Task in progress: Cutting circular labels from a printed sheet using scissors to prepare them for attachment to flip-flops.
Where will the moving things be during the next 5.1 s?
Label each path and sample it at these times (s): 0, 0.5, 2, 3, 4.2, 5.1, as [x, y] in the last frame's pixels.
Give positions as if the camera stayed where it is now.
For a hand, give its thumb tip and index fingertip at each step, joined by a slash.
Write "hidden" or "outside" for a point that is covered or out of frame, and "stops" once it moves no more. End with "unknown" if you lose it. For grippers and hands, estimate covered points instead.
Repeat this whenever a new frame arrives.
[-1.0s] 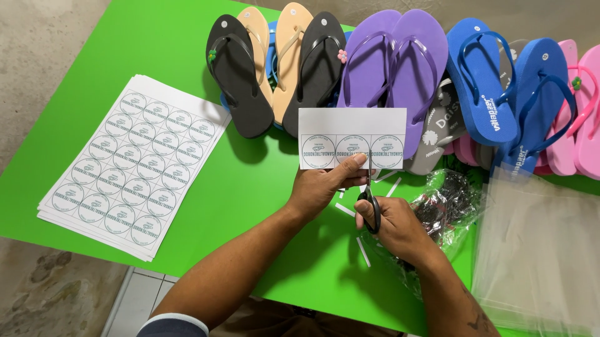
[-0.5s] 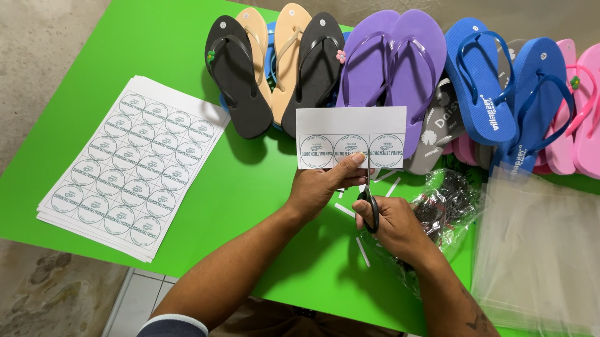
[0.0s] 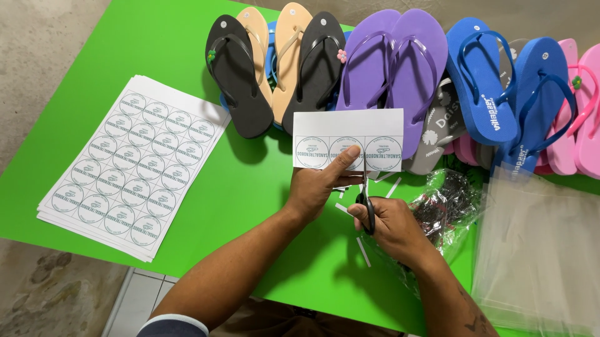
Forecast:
white paper strip with three round labels: [348, 140] [354, 148] [352, 147] [356, 153] [354, 153] [361, 158]
left hand: [366, 144]/[363, 150] [368, 156]/[360, 146] [367, 154]/[360, 147] [368, 158]/[356, 144] [365, 161]/[356, 150] [373, 166]/[363, 154]

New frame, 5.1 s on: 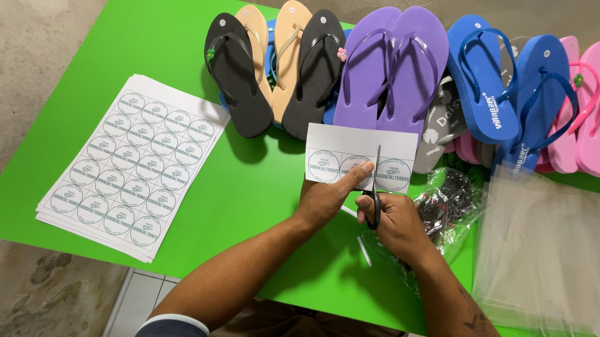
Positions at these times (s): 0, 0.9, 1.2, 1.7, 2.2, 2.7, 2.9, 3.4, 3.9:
white paper strip with three round labels: [361, 157] [365, 159] [366, 160] [365, 161] [351, 146] [359, 152] [363, 159] [356, 156] [363, 161]
black-handled scissors: [374, 187] [378, 186] [379, 185] [379, 186] [376, 188] [381, 185] [387, 183] [374, 188] [390, 184]
left hand: [373, 166]/[363, 153] [375, 173]/[367, 158] [370, 171]/[368, 162] [369, 168]/[368, 169] [367, 160]/[358, 150] [370, 166]/[365, 156] [375, 170]/[370, 164] [375, 169]/[366, 159] [380, 177]/[375, 195]
right hand: [359, 194]/[361, 223] [362, 191]/[361, 221] [364, 190]/[362, 222] [364, 194]/[363, 225] [383, 191]/[351, 226] [383, 190]/[359, 226] [384, 183]/[369, 230] [379, 191]/[360, 233] [392, 181]/[372, 235]

